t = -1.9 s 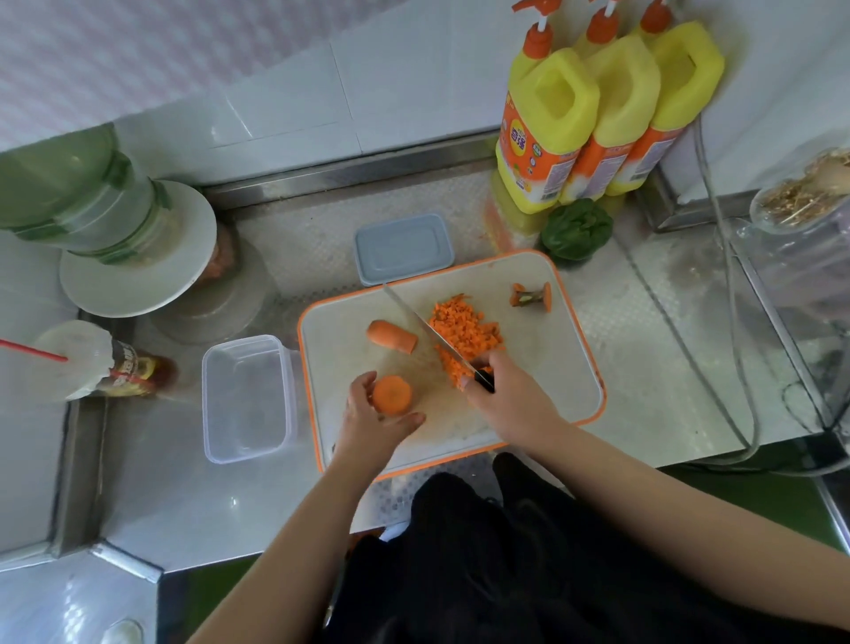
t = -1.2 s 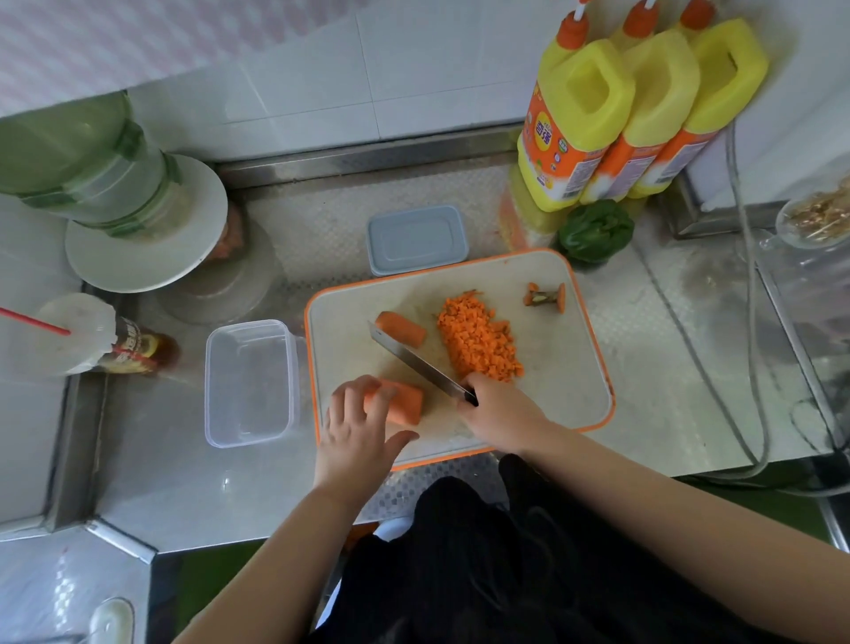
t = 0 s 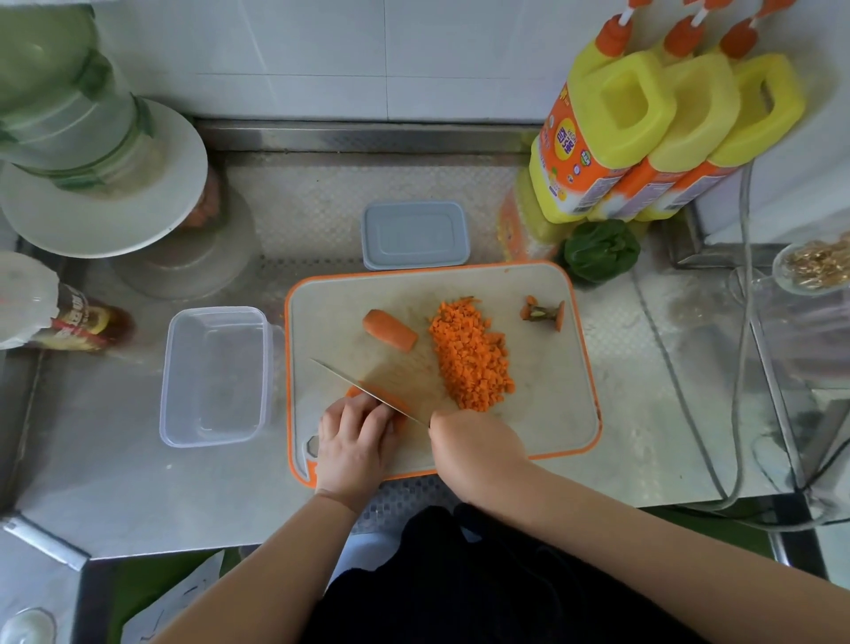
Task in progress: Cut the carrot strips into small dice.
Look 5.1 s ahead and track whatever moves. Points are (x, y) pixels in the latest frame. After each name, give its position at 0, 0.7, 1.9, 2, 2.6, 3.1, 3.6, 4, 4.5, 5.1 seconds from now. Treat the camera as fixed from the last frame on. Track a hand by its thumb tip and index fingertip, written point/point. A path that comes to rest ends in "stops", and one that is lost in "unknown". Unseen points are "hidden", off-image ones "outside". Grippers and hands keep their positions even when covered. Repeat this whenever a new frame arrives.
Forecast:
kitchen cleaver: (371, 393) (378, 367) (376, 381) (368, 364) (373, 386) (380, 401) (365, 366) (363, 376) (393, 405) (384, 400)
right hand: (463, 434)/(447, 430) (443, 420)/(433, 417) (438, 420)/(426, 413) (433, 415)/(422, 411) (422, 417)/(432, 422) (444, 430)/(441, 431) (431, 417)/(420, 415) (432, 415)/(424, 416) (471, 447)/(456, 452) (437, 433)/(448, 443)

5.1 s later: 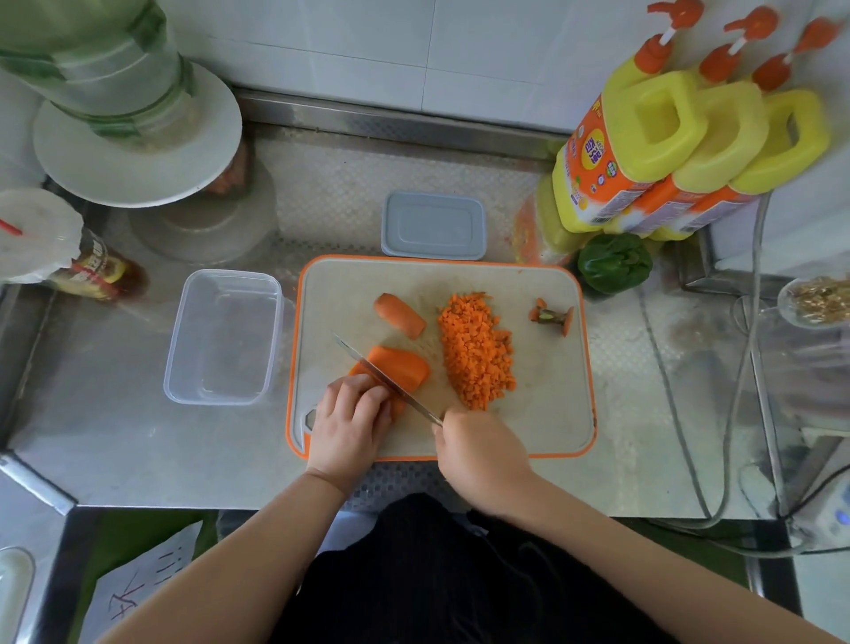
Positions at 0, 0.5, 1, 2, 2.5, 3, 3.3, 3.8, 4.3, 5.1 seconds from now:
kitchen cleaver: (389, 381) (388, 385) (379, 370) (373, 367) (366, 359) (368, 358) (373, 378) (405, 405) (409, 409) (382, 390)
thick carrot chunk: (377, 388) (377, 389) (378, 389) (377, 391) (376, 391) (378, 391) (383, 390) (396, 397) (398, 399) (378, 393)
left hand: (386, 393)/(382, 386) (386, 392)/(382, 385) (384, 393)/(382, 386) (384, 393)/(382, 386) (384, 392)/(382, 385) (388, 394)/(384, 389) (393, 394)/(376, 371) (419, 378)/(397, 361) (406, 382)/(391, 366) (386, 401)/(386, 396)
right hand: (439, 418)/(447, 430) (450, 424)/(440, 424) (445, 417)/(436, 423) (429, 407)/(421, 404) (434, 405)/(428, 408) (414, 397)/(426, 402) (409, 410)/(429, 416) (415, 413)/(433, 415) (422, 411)/(435, 419) (440, 424)/(442, 437)

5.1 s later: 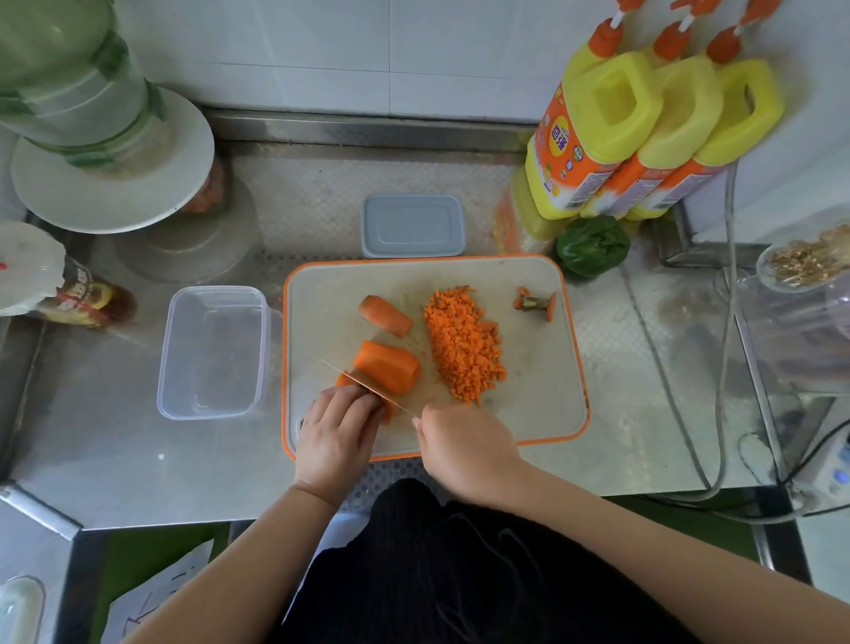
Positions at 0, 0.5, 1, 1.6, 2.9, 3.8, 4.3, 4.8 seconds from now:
kitchen cleaver: (371, 389) (363, 366) (366, 374) (359, 382) (354, 358) (388, 404) (373, 383) (369, 376)
thick carrot chunk: (368, 393) (368, 393) (367, 395) (366, 395) (366, 393) (378, 402) (382, 408) (368, 399)
left hand: (376, 400)/(376, 395) (374, 397)/(376, 394) (370, 400)/(374, 396) (369, 398)/(372, 397) (367, 402)/(372, 395) (396, 398)/(368, 387) (376, 389)/(369, 386) (369, 408)/(373, 407)
right hand: (430, 417)/(433, 430) (433, 410)/(424, 411) (421, 417)/(407, 392) (416, 416)/(431, 430) (424, 408)/(414, 409) (402, 422)/(414, 395) (390, 409)/(418, 402) (425, 414)/(432, 428)

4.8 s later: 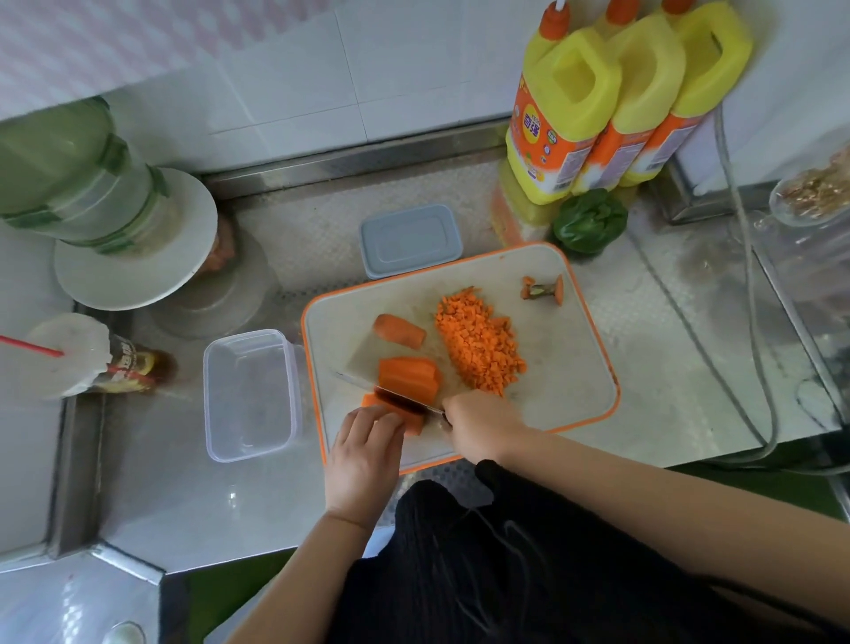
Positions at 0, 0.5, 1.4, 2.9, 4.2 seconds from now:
kitchen cleaver: (390, 392) (379, 405) (393, 389) (367, 396) (374, 404)
right hand: (451, 419)/(458, 431) (449, 428)/(463, 441) (460, 424)/(454, 425) (445, 417)/(437, 409) (445, 431)/(447, 430)

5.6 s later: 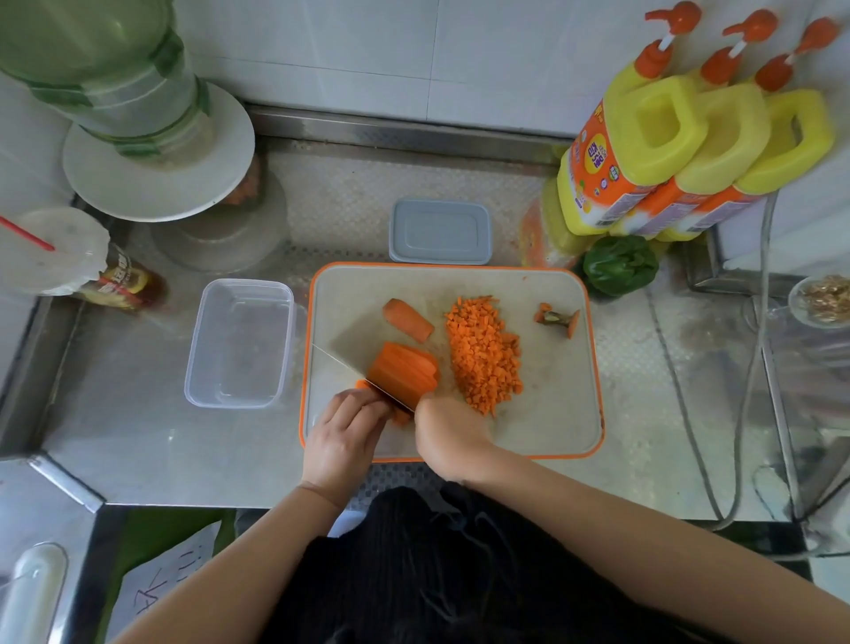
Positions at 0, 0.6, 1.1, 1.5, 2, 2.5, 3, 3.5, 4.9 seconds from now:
kitchen cleaver: (371, 372) (374, 390) (378, 400) (364, 392) (361, 386) (360, 385) (368, 376) (366, 368) (390, 410)
thick carrot chunk: (385, 400) (383, 402) (383, 402) (383, 401) (382, 402) (383, 401) (382, 400) (382, 397) (395, 416)
left hand: (381, 407)/(385, 406) (381, 408)/(382, 407) (381, 410)/(383, 406) (382, 411)/(385, 404) (380, 409)/(384, 403) (380, 410)/(382, 404) (380, 409)/(382, 404) (380, 409)/(385, 401) (411, 394)/(394, 384)
right hand: (442, 420)/(431, 413) (434, 432)/(439, 430) (448, 440)/(437, 442) (447, 435)/(434, 432) (440, 428)/(429, 425) (434, 425)/(427, 418) (431, 421)/(422, 415) (431, 418)/(423, 411) (419, 436)/(431, 413)

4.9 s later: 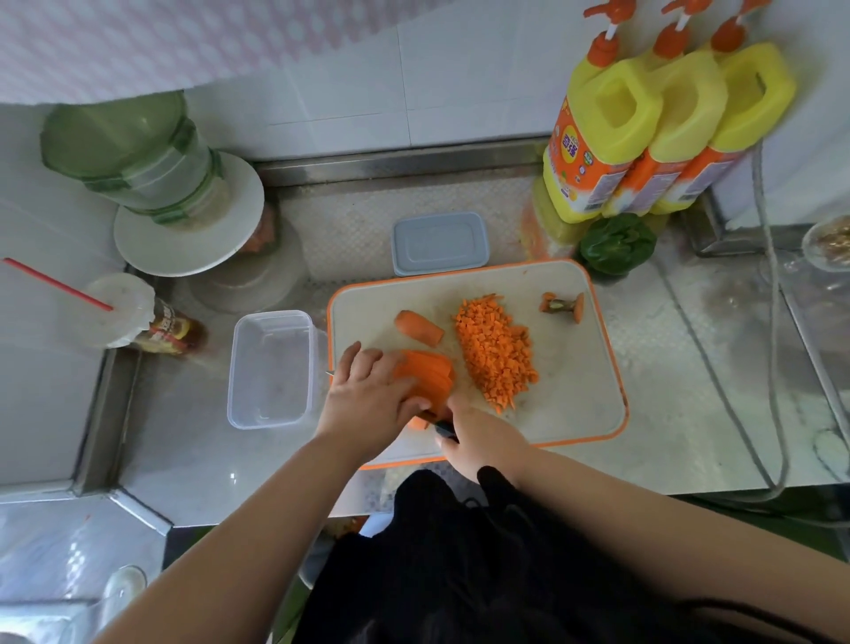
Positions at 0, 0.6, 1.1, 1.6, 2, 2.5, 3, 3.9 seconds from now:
kitchen cleaver: (409, 412) (404, 387) (396, 397) (389, 404) (389, 406) (385, 401) (367, 390) (395, 399)
thick carrot chunk: (414, 416) (405, 407) (403, 406) (403, 403) (403, 406) (402, 404) (400, 401) (406, 402)
left hand: (424, 392)/(410, 387) (407, 414)/(408, 406) stops
right hand: (439, 432)/(449, 410) (449, 416)/(460, 420) (439, 416)/(455, 426) (457, 431)/(457, 428) (456, 434)/(456, 430) (451, 426)/(452, 426) (434, 414)/(433, 412) (461, 439)/(458, 439)

